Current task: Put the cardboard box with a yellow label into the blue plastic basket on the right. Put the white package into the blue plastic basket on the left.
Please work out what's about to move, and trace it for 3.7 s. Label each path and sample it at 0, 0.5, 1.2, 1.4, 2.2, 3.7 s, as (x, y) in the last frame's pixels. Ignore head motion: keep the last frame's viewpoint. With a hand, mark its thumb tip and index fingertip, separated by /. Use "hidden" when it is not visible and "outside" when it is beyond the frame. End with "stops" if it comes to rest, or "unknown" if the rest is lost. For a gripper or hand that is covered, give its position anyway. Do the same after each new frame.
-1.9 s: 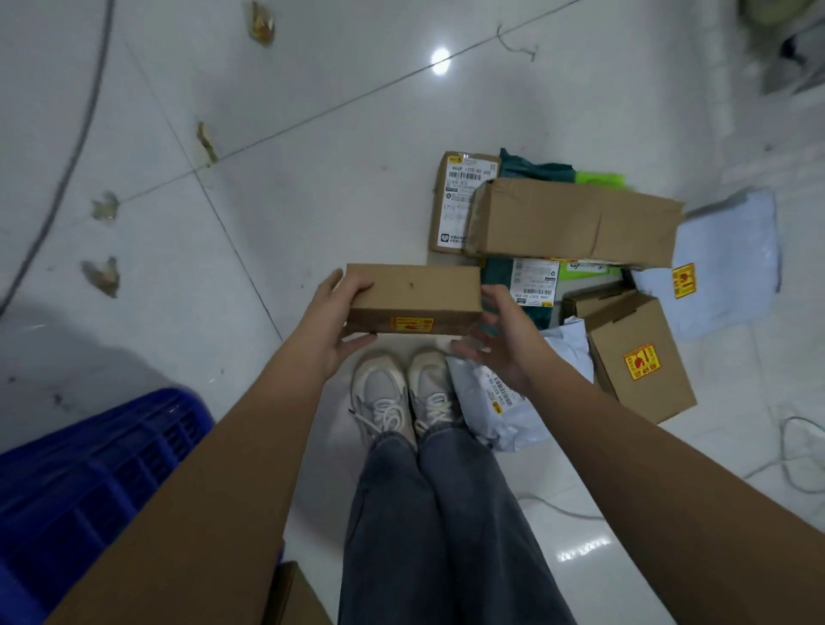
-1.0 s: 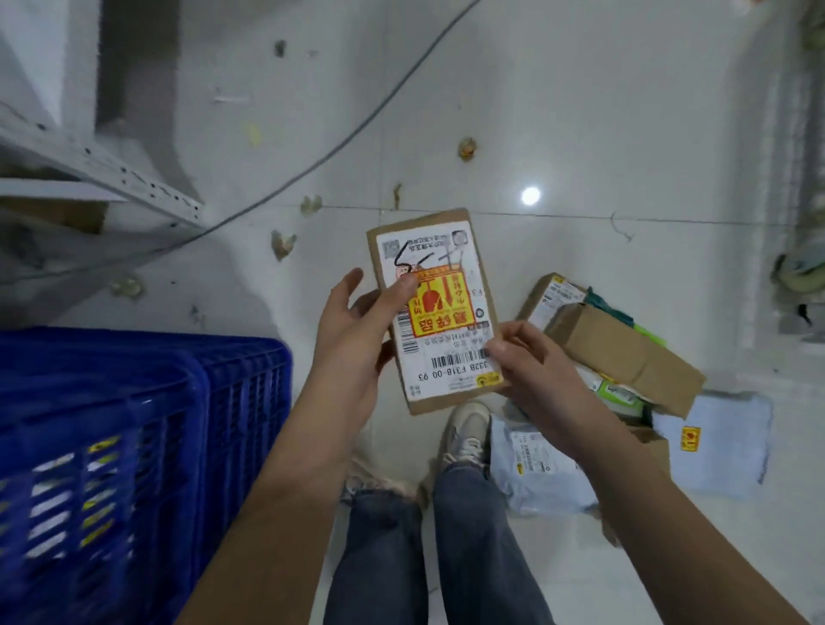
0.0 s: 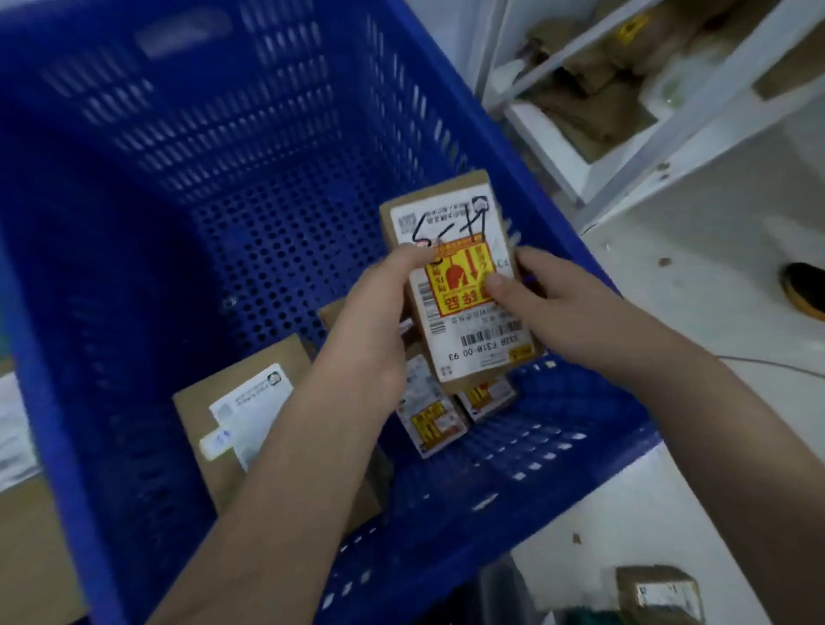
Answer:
small cardboard box with handwritten label: (459, 278) (462, 354) (466, 349) stops
left hand: (441, 252)/(450, 256) (448, 358)/(443, 355) (470, 359)/(461, 368) (453, 366)/(461, 372) outside outside
right hand: (484, 267)/(466, 266) (472, 353)/(474, 334) (493, 367)/(490, 337) (469, 336)/(466, 339) outside outside

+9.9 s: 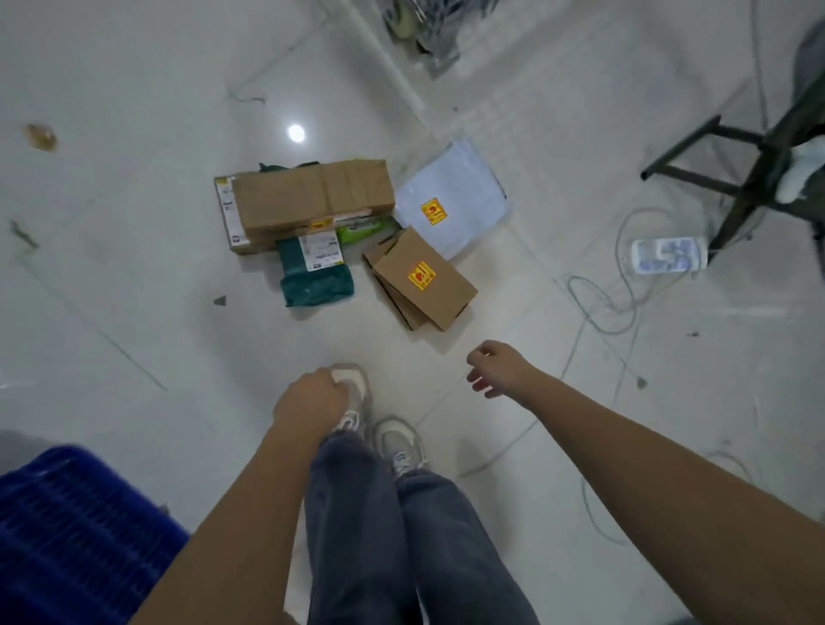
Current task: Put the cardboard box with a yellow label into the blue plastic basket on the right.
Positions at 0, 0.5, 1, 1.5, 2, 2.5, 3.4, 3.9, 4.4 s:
flat power adapter box with yellow sticker: (424, 277) (424, 277) (426, 277) (431, 274) (424, 271) (440, 243) (217, 190) outside hidden
left hand: (335, 379)/(325, 383) (351, 290)/(342, 288) (384, 267)/(384, 263) (386, 226)/(379, 247) (378, 228)/(384, 235) (426, 261)/(416, 244) (125, 203)/(130, 195) outside unknown
right hand: (469, 355)/(468, 363) (445, 325)/(447, 330) (458, 298)/(460, 309) (492, 287)/(473, 293) (464, 283)/(453, 286) (458, 279)/(446, 282) (288, 144)/(288, 166) outside unknown

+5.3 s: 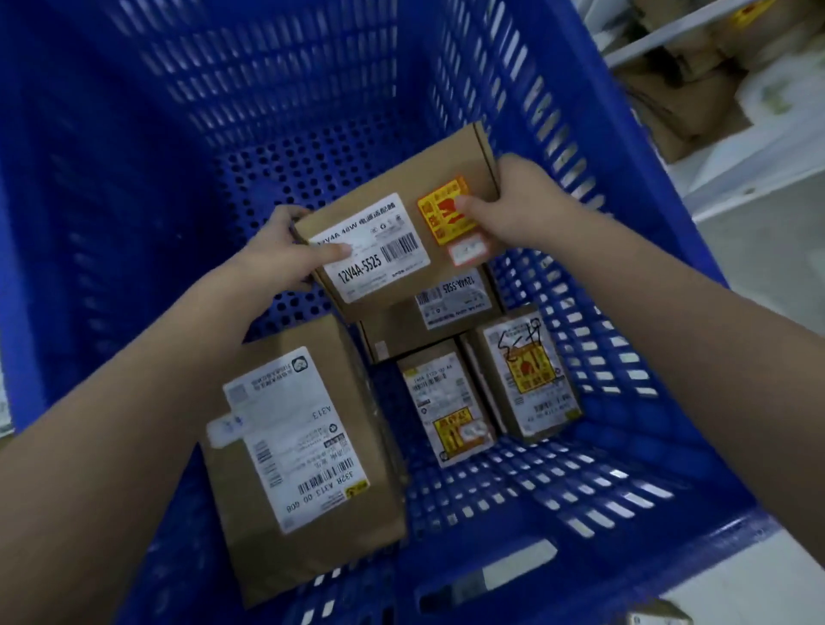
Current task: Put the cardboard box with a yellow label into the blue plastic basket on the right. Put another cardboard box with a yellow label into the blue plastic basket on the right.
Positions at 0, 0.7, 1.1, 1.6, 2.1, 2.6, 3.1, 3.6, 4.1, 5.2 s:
flat power adapter box with yellow sticker: (402, 223) (420, 295) (416, 293) (454, 303) stops
left hand: (352, 244)/(315, 218) (356, 285)/(350, 267) (348, 253)/(340, 261) outside outside outside outside outside outside outside
right hand: (451, 194)/(477, 177) (482, 281)/(471, 228) (504, 267)/(492, 237) outside outside outside outside outside outside outside

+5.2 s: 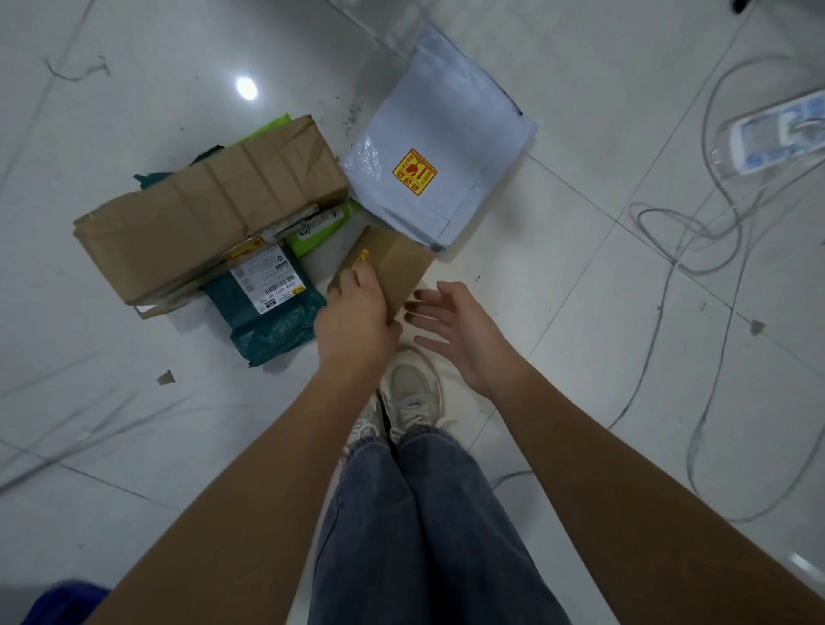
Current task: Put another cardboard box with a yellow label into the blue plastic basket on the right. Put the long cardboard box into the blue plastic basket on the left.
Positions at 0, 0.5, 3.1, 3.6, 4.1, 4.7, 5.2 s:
flat power adapter box with yellow sticker: (384, 267) (349, 259) hidden outside outside outside outside
left hand: (397, 314)/(366, 272) (264, 314)/(269, 272) unknown
right hand: (433, 287)/(410, 297) (452, 251)/(460, 260) unknown

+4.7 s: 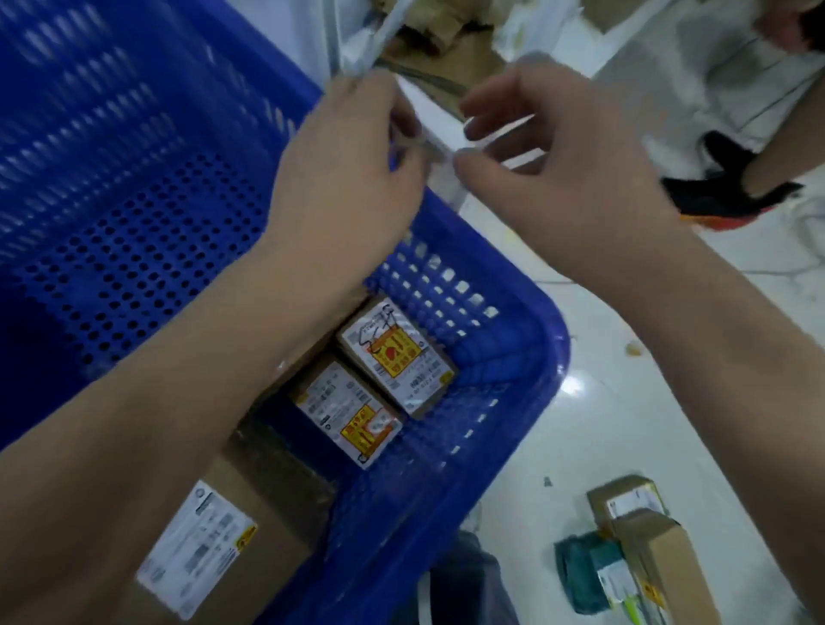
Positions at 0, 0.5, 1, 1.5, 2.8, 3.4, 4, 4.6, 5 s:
long cardboard box: (670, 570) (670, 570) (670, 570) (670, 570) outside outside (750, 568) outside outside
left hand: (413, 130)/(404, 113) (694, 400)/(685, 373) (664, 567)/(648, 549) (709, 616)/(698, 590) (734, 551)/(711, 551) outside/(761, 616) outside/(721, 562) outside unknown
right hand: (457, 145)/(458, 111) (704, 422)/(725, 396) outside outside outside outside outside/(807, 589) outside outside

